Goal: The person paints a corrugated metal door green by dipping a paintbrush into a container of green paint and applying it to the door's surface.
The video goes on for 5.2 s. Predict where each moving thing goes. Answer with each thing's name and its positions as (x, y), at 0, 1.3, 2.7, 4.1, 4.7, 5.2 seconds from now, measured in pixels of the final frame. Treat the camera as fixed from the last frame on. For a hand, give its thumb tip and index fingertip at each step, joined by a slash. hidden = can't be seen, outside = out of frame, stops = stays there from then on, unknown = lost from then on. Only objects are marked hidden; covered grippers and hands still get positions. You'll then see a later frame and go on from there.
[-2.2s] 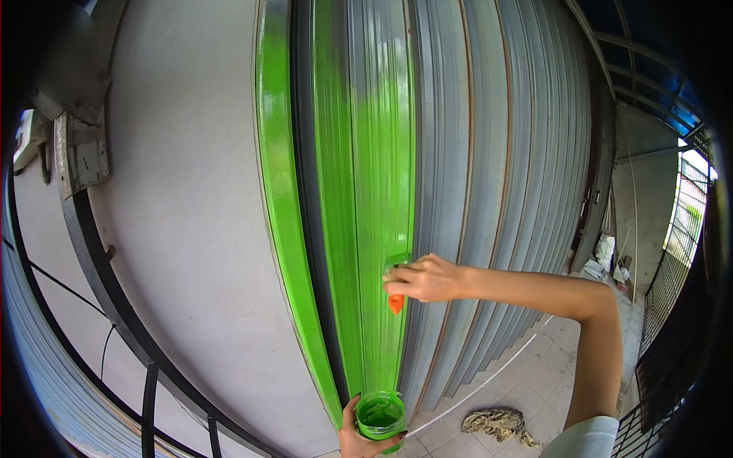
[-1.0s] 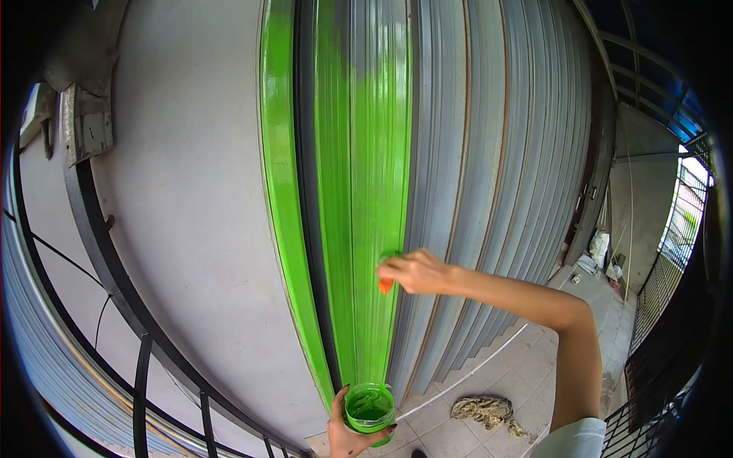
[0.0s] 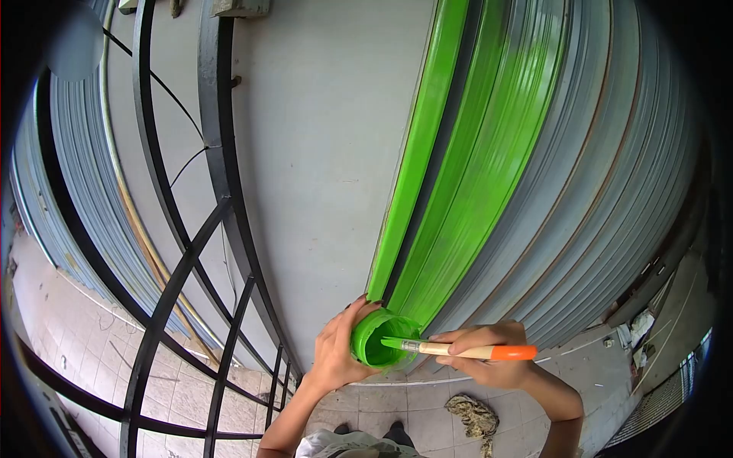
paintbrush with orange-tipped wooden handle: (456, 349) (457, 318) (459, 221) (499, 109) (501, 155) (477, 219)
small container of green paint: (383, 340) (395, 337) (399, 343) (402, 355) (399, 359) (398, 361)
left hand: (388, 358)/(363, 297) (397, 361)/(373, 284) (409, 368)/(371, 307) (413, 378)/(378, 317) (409, 383)/(375, 323) (409, 385)/(377, 324)
right hand: (441, 360)/(449, 347) (449, 326)/(455, 307) (456, 214)/(459, 217) (501, 118)/(496, 117) (495, 161)/(495, 163) (485, 218)/(476, 219)

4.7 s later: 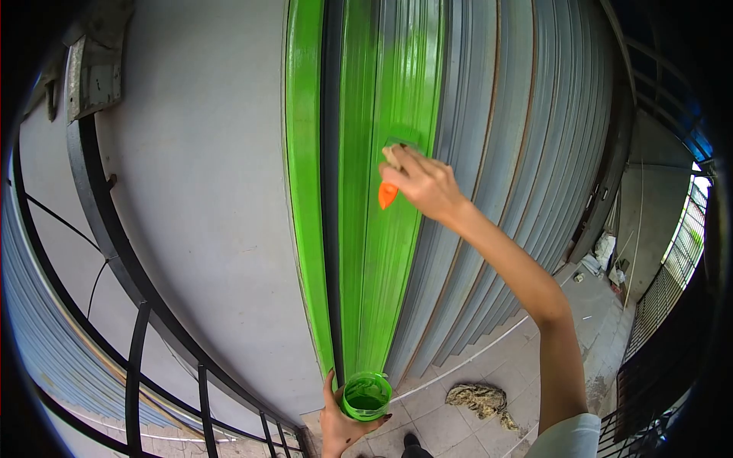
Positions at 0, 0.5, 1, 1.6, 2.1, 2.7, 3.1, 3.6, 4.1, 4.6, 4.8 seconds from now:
paintbrush with orange-tipped wooden handle: (395, 167) (392, 238) (394, 305) (395, 299) (374, 249) (387, 176) (386, 209) (384, 212) (374, 176) (374, 189) (369, 250)
small container of green paint: (366, 397) (366, 401) (374, 403) (368, 402) (376, 405) (378, 402) (383, 402) (380, 400) (379, 400) (376, 402) (371, 405)
left hand: (387, 416)/(329, 372) (387, 418)/(331, 374) (396, 421)/(340, 374) (390, 420)/(334, 375) (394, 424)/(340, 378) (396, 422)/(342, 379) (401, 424)/(345, 378) (400, 422)/(344, 376) (399, 421)/(343, 376) (396, 424)/(341, 378) (392, 426)/(336, 382)
right hand: (391, 175)/(391, 177) (401, 233)/(391, 238) (392, 296)/(393, 296) (396, 290)/(393, 292) (371, 246)/(374, 248) (393, 182)/(396, 180) (391, 214)/(390, 213) (392, 207)/(381, 213) (378, 177)/(376, 178) (376, 195)/(372, 197) (364, 252)/(369, 255)

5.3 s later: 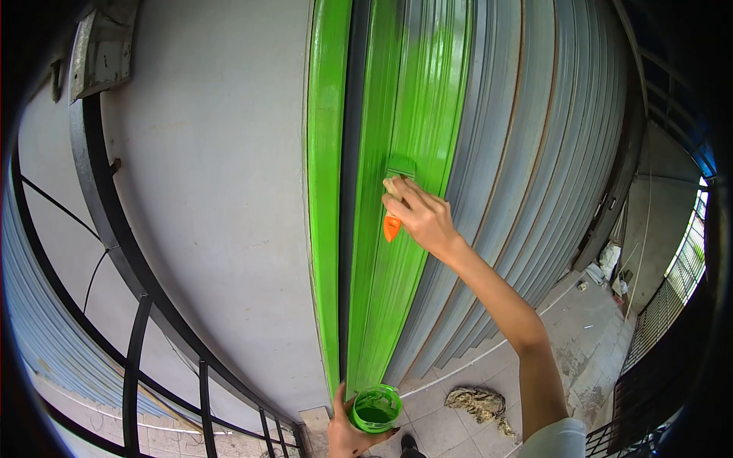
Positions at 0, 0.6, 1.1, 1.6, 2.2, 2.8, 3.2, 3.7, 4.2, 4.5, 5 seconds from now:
paintbrush with orange-tipped wooden handle: (396, 198) (389, 281) (405, 323) (439, 409) (409, 408) (429, 376) (426, 368) (426, 367) (440, 340) (406, 300) (389, 278)
small container of green paint: (376, 410) (377, 412) (370, 406) (377, 386) (388, 387) (392, 387) (395, 391) (396, 388) (372, 374) (360, 381) (360, 398)
left hand: (397, 430)/(341, 384) (399, 432)/(345, 383) (390, 425)/(336, 377) (380, 400)/(350, 351) (388, 404)/(381, 347) (395, 410)/(361, 345) (395, 411)/(367, 350) (396, 408)/(366, 349) (385, 397)/(331, 346) (378, 400)/(318, 358) (378, 417)/(319, 375)
right hand: (391, 208)/(390, 208) (388, 284)/(386, 284) (410, 321)/(407, 321) (432, 412)/(426, 410) (410, 412)/(403, 408) (415, 387)/(417, 371) (420, 370)/(420, 359) (427, 366)/(424, 360) (434, 343)/(443, 332) (404, 302)/(404, 299) (388, 281)/(387, 281)

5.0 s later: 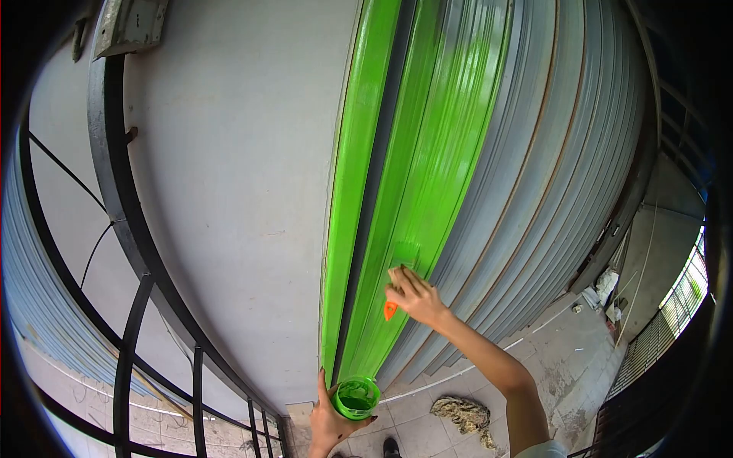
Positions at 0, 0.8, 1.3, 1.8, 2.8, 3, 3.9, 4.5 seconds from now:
paintbrush with orange-tipped wooden handle: (397, 281) (388, 285) (408, 228) (417, 267) (415, 288) (402, 307) (388, 315) (397, 255)
small container of green paint: (356, 398) (368, 405) (371, 406) (370, 405) (373, 408) stops
left hand: (373, 419)/(317, 372) (382, 425)/(330, 377) (385, 427)/(336, 379) (383, 426)/(338, 378) (386, 429)/(342, 380) (386, 427)/(343, 378) (383, 430)/(340, 379) (382, 433)/(340, 380)
right hand: (395, 283)/(395, 284) (386, 290)/(386, 290) (403, 236)/(406, 238) (414, 274)/(414, 275) (410, 290)/(413, 293) (402, 310)/(402, 311) (393, 310)/(384, 305) (394, 257)/(397, 259)

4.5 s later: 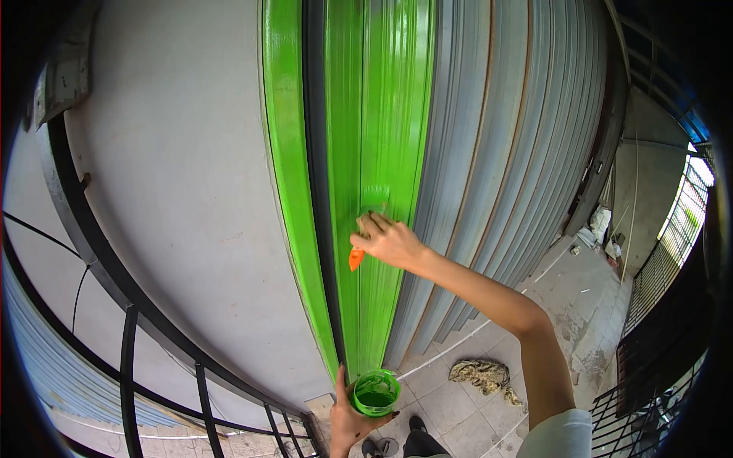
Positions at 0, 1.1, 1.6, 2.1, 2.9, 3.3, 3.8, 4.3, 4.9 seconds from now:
paintbrush with orange-tipped wooden handle: (365, 231) (366, 221) (376, 116) (382, 151) (378, 91) outside (373, 192) (364, 205) (365, 260)
right hand: (363, 234)/(366, 235) (367, 224)/(363, 224) (389, 119)/(367, 115) (376, 156)/(376, 145) (376, 97)/(368, 86) (376, 21)/(375, 7) (371, 196)/(368, 191) (361, 206)/(364, 207) (365, 256)/(367, 257)

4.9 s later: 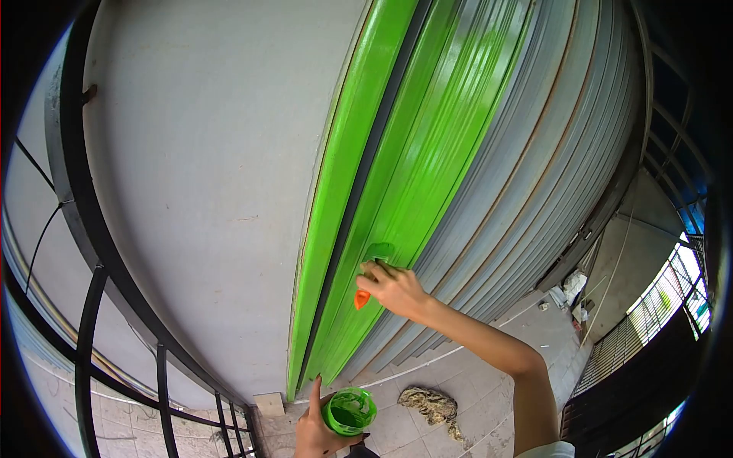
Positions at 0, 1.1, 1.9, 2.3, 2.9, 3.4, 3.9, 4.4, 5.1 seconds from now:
paintbrush with orange-tipped wooden handle: (370, 276) (412, 148) (374, 253) (363, 266) (458, 38) (359, 272) (371, 281) (380, 306) (455, 386)
small container of green paint: (349, 412) (361, 410) (354, 419) (359, 421) (365, 420) (360, 422) (357, 427) (359, 423) (346, 407)
left hand: (364, 437)/(313, 378) (375, 434)/(329, 373) (372, 442)/(323, 382) (375, 446)/(326, 384) (380, 445)/(331, 382) (376, 446)/(326, 386) (373, 448)/(323, 390) (374, 445)/(326, 386) (368, 425)/(318, 377)
right hand: (370, 272)/(372, 274) (436, 160)/(403, 133) (368, 255)/(375, 255) (374, 266)/(351, 255) (464, 48)/(441, 28) (355, 274)/(358, 273) (375, 287)/(363, 280) (380, 310)/(379, 310) (466, 387)/(463, 386)

